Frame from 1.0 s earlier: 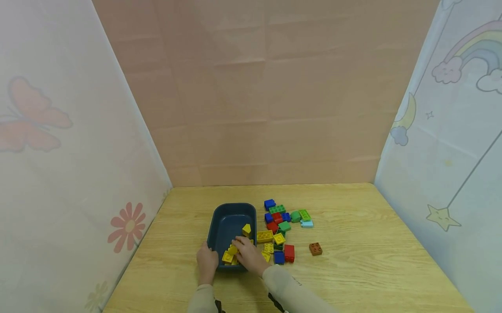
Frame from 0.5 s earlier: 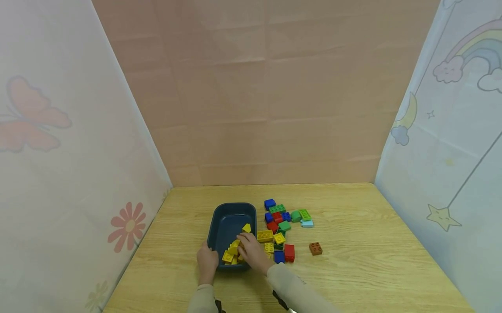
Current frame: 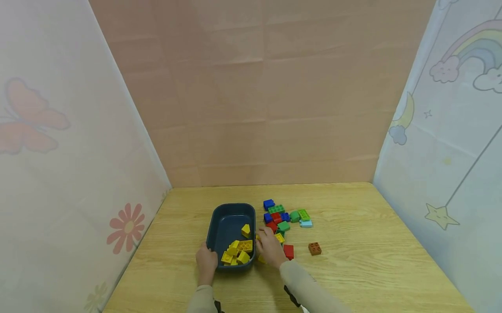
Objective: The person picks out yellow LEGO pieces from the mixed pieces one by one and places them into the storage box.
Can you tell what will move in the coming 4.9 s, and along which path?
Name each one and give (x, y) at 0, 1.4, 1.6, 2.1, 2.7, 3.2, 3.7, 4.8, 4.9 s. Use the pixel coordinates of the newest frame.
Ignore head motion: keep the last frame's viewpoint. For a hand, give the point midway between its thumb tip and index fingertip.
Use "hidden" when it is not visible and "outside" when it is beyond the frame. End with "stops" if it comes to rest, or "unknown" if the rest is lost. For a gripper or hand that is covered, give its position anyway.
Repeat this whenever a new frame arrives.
small yellow LEGO brick: (280, 238) (278, 235) (278, 235) (278, 235) hidden hidden (257, 232) (241, 245) (240, 246)
right hand: (259, 239) (276, 241) (276, 241) (276, 242) (273, 239) (268, 237) (258, 238) (241, 253) (241, 254)

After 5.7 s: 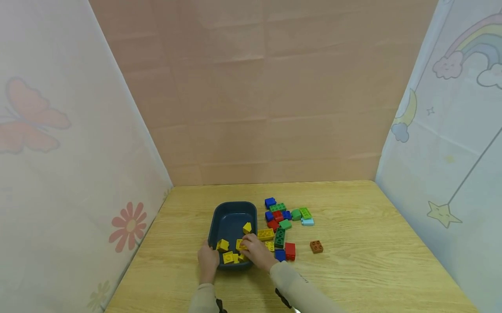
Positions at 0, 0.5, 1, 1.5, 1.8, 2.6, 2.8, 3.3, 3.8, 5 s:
right hand: (242, 253) (248, 243) (263, 240) (263, 247) (263, 254) (264, 260) (264, 261) (263, 261) (262, 253) (249, 242)

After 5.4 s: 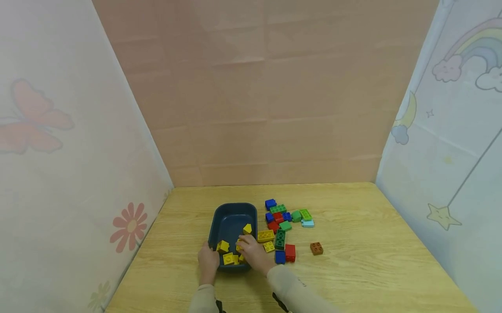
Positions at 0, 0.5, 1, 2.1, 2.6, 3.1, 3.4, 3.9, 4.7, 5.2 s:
right hand: (240, 251) (234, 256) (235, 258) (255, 238) (264, 244) (266, 251) stops

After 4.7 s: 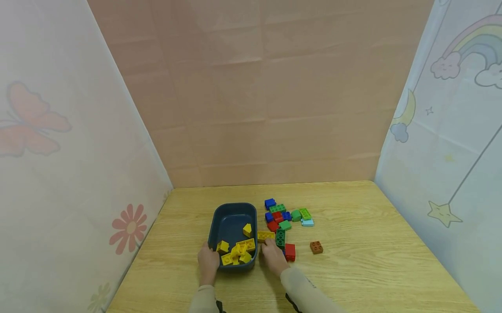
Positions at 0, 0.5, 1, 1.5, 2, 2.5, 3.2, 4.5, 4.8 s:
small yellow LEGO brick: hidden hidden (264, 234) (254, 237) (244, 240) (243, 244) stops
right hand: (268, 253) (268, 252) (269, 239) (255, 238) (247, 246) (247, 250) (245, 247) (265, 238) (264, 241)

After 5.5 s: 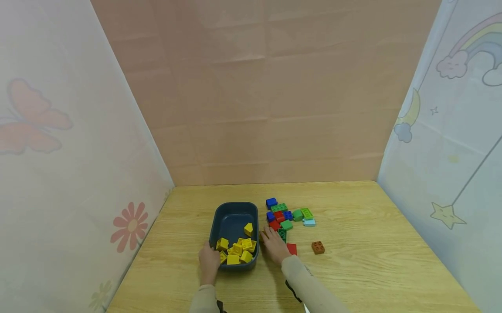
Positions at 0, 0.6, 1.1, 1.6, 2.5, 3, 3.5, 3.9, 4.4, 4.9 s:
long yellow LEGO brick: (262, 236) (262, 237) (262, 239) (263, 239) (265, 230) (260, 227) (253, 228) (247, 233) (239, 239) (235, 243)
right hand: (266, 241) (268, 243) (266, 246) (266, 248) (269, 237) (265, 234) (258, 235) (250, 236) (244, 246) (241, 249)

